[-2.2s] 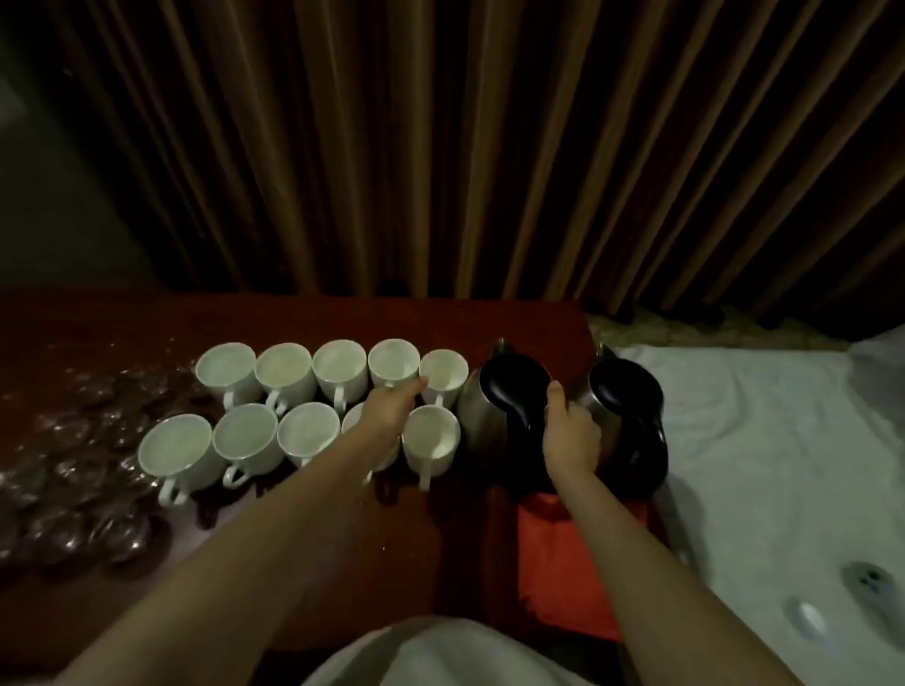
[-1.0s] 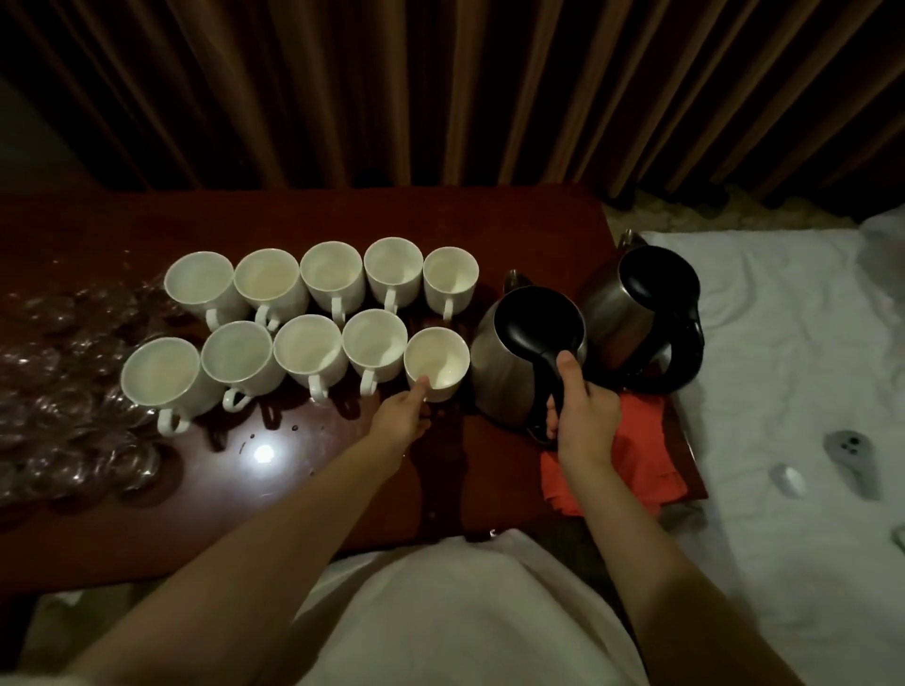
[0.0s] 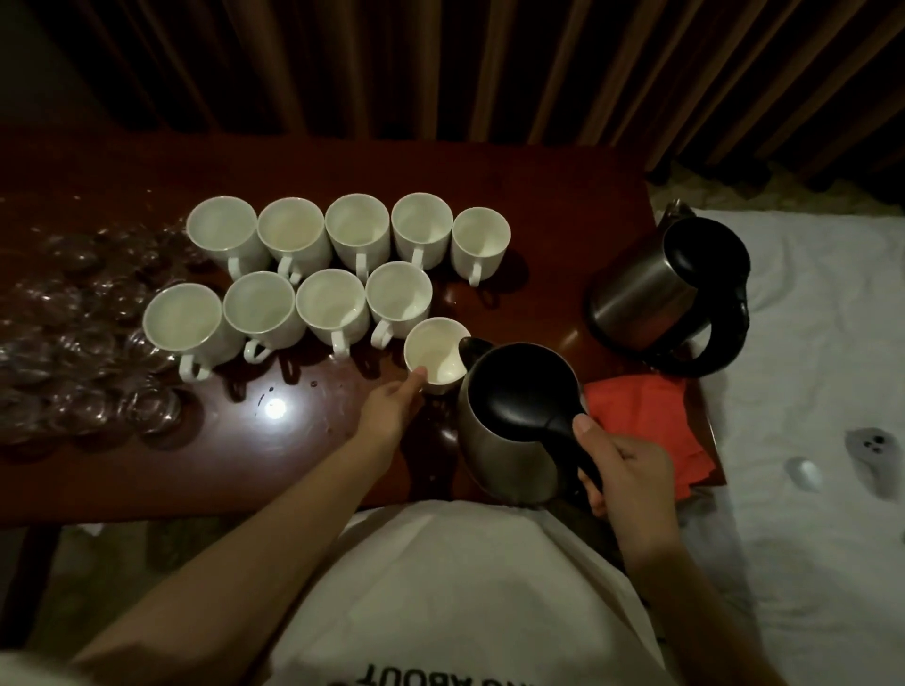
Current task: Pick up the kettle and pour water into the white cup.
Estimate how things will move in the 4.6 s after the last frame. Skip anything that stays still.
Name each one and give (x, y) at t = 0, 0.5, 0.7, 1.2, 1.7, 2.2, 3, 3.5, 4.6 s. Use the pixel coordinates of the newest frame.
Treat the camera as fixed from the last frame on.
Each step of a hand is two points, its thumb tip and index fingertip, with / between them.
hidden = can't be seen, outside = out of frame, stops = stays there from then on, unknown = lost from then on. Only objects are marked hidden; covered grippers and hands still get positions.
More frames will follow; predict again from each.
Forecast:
steel kettle with black lid and handle: (522, 419) (529, 435) (524, 433) (518, 429) (516, 425) (512, 423) (511, 419) stops
left hand: (430, 363)/(432, 385) (421, 373)/(425, 393) (419, 376)/(424, 397) (425, 377)/(399, 359) (425, 387)/(405, 345) (428, 393)/(406, 345) stops
right hand: (577, 418)/(591, 485) (587, 426)/(605, 498) (582, 425)/(604, 495) (569, 418)/(598, 490) (567, 417)/(595, 488) (556, 414)/(587, 487) (543, 413)/(591, 485) (552, 417)/(588, 479) (554, 416)/(589, 481)

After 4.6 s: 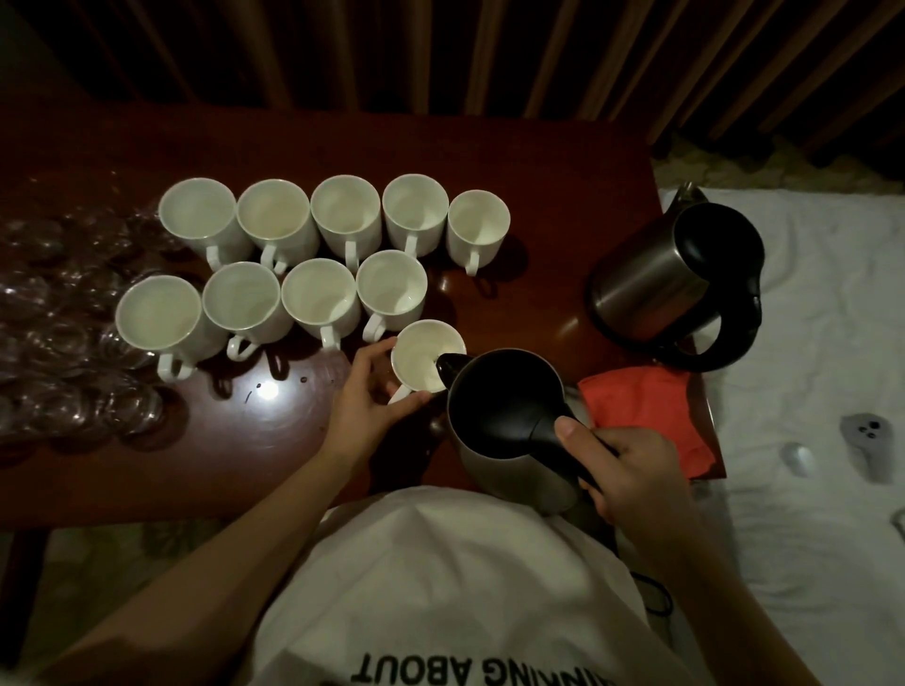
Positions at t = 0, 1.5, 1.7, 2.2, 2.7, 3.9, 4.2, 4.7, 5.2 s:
right hand: (561, 427)/(596, 493) (552, 424)/(590, 489) (552, 424)/(592, 490) (553, 424)/(586, 489) (550, 424)/(584, 485) (549, 418)/(585, 483) (548, 418)/(583, 483) (546, 417)/(583, 481) (538, 419)/(576, 480)

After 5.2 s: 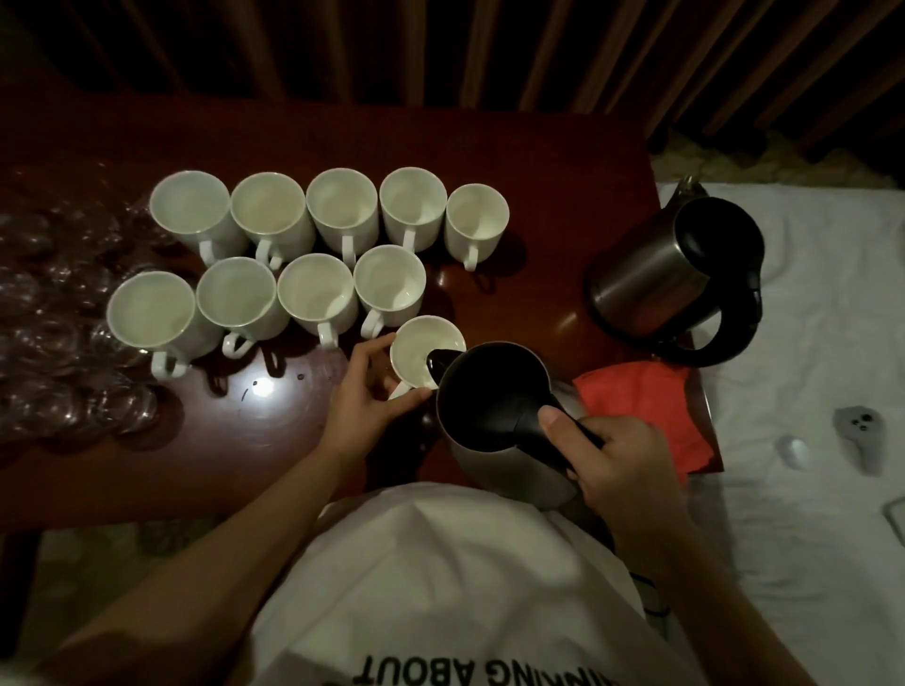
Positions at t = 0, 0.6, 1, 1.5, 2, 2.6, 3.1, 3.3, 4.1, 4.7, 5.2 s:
steel kettle with black lid and handle: (505, 420) (503, 418) (504, 417) (503, 417) (510, 417) (538, 424) (544, 424) (542, 424) (547, 415) (539, 416) (526, 419)
white ceramic mug: (428, 354) (427, 354) (429, 354) (429, 355) (429, 353) (444, 343) (462, 306) (465, 294) stops
white ceramic mug: (389, 284) (389, 284) (389, 284) (389, 284) (389, 284) (389, 284) (389, 284) (389, 284) (393, 283) (402, 327) (396, 379)
left hand: (432, 391)/(396, 336) (432, 390)/(397, 335) (432, 390)/(396, 337) (431, 391)/(397, 337) (431, 392)/(396, 339) (457, 377)/(413, 331) (478, 333)/(425, 306) (486, 317)/(430, 292) (423, 304)/(379, 246) (421, 363)/(390, 293) (412, 419)/(381, 346)
right hand: (543, 416)/(580, 477) (539, 412)/(582, 472) (541, 407)/(582, 469) (537, 408)/(578, 470) (547, 402)/(581, 468) (594, 419)/(633, 502) (613, 436)/(623, 512) (604, 435)/(626, 514) (612, 420)/(640, 498) (601, 418)/(636, 494) (583, 423)/(616, 493)

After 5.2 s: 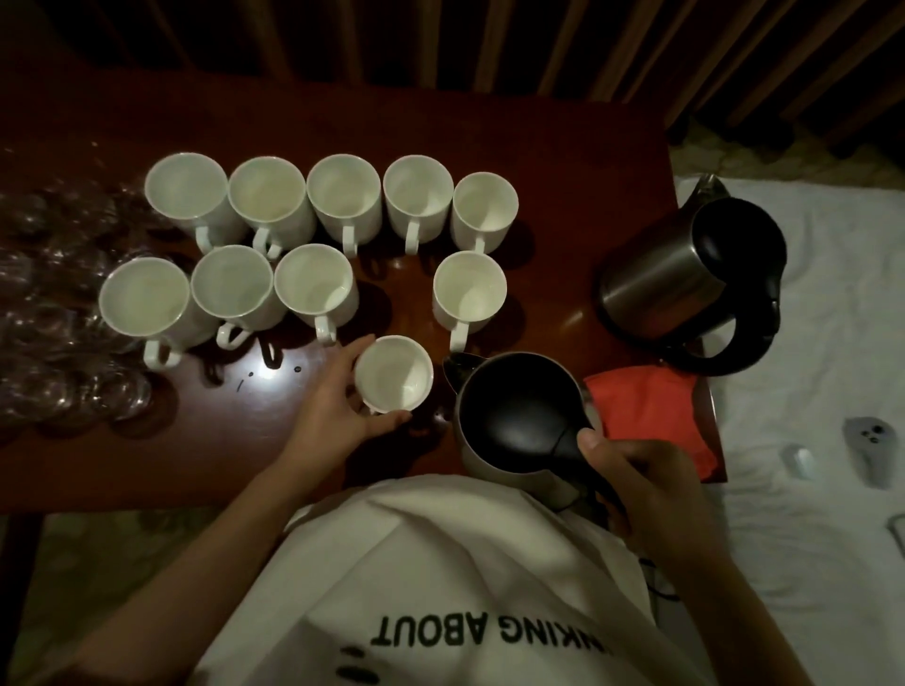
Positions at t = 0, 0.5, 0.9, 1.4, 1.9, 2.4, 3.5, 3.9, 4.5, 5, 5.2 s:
steel kettle with black lid and handle: (525, 429) (504, 419) (498, 418) stops
right hand: (584, 437)/(616, 511) (551, 419)/(608, 481) (541, 416)/(595, 474) (531, 414)/(590, 466) (525, 408)/(590, 466) (536, 414)/(593, 466) (526, 410)/(589, 464) stops

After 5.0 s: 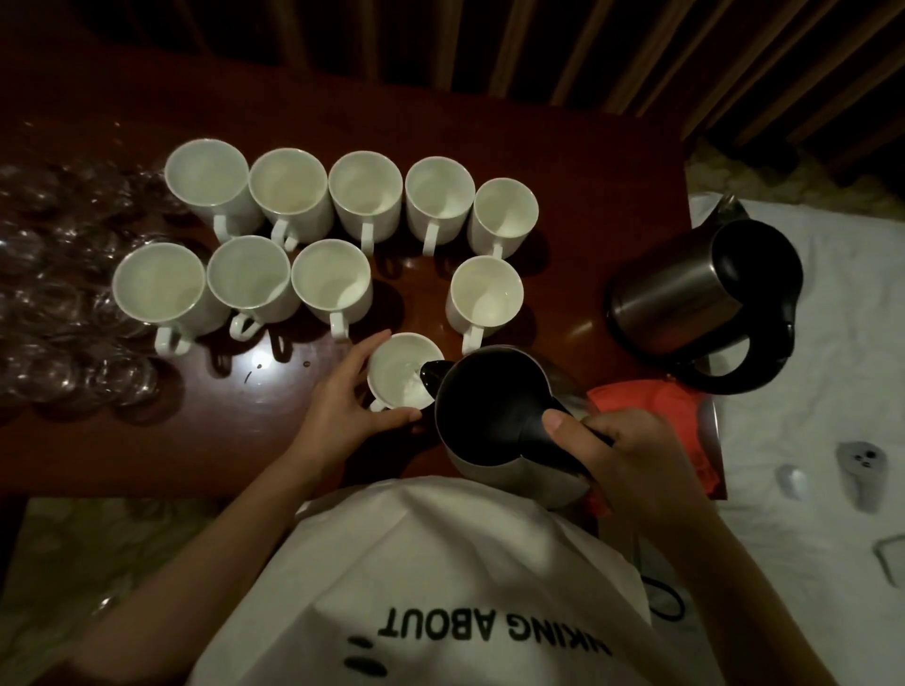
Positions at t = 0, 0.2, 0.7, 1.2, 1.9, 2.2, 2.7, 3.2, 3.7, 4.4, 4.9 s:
steel kettle with black lid and handle: (508, 423) (508, 423) (506, 423) (506, 422) (506, 422) (506, 423) (505, 421) (506, 423) (503, 421) (507, 421) (526, 426)
white ceramic mug: (404, 373) (405, 372) (406, 373) (406, 373) (406, 373) (406, 373) (406, 374) (406, 373) (405, 373) (406, 373) (405, 354)
left hand: (421, 417)/(394, 335) (420, 418)/(392, 335) (421, 417)/(394, 334) (420, 417)/(394, 335) (422, 416)/(395, 335) (421, 417)/(396, 335) (421, 416)/(394, 336) (421, 416)/(394, 335) (420, 415)/(394, 334) (418, 416)/(393, 335) (426, 391)/(385, 320)
right hand: (540, 413)/(597, 473) (540, 415)/(599, 474) (542, 415)/(597, 470) (539, 412)/(600, 471) (538, 412)/(594, 470) (539, 415)/(596, 473) (535, 410)/(588, 469) (536, 412)/(592, 472) (531, 409)/(592, 468) (544, 418)/(596, 470) (578, 422)/(617, 487)

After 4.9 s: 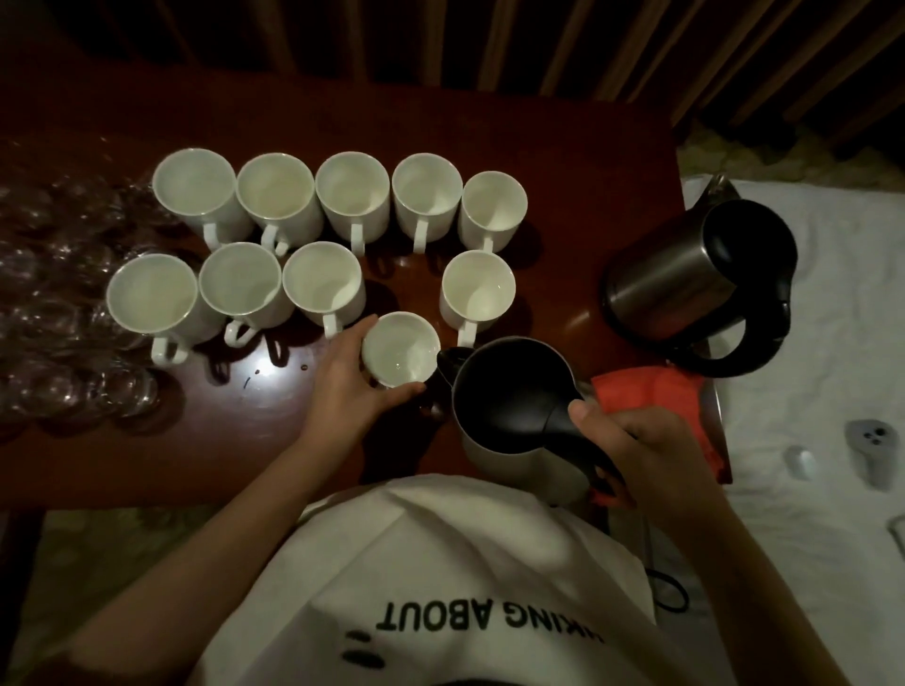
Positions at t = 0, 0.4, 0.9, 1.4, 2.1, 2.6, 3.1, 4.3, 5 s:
steel kettle with black lid and handle: (520, 417) (529, 419) (530, 416) (527, 414) (487, 414) (435, 430) (417, 430) (397, 429) (397, 430)
white ceramic mug: (400, 352) (405, 315) (405, 288) stops
white ceramic mug: (325, 284) (325, 284) (325, 284) (326, 279) (331, 345) (330, 377) stops
left hand: (423, 388)/(379, 319) (431, 340)/(376, 283) (439, 308)/(382, 247) (360, 301)/(297, 244) (344, 382)/(318, 307) (347, 423)/(321, 336) stops
right hand: (570, 411)/(614, 474) (583, 416)/(632, 480) (589, 413)/(630, 479) (579, 407)/(623, 470) (540, 404)/(591, 476) (468, 424)/(531, 481) (448, 423)/(510, 474) (429, 419)/(475, 480) (424, 422)/(482, 484)

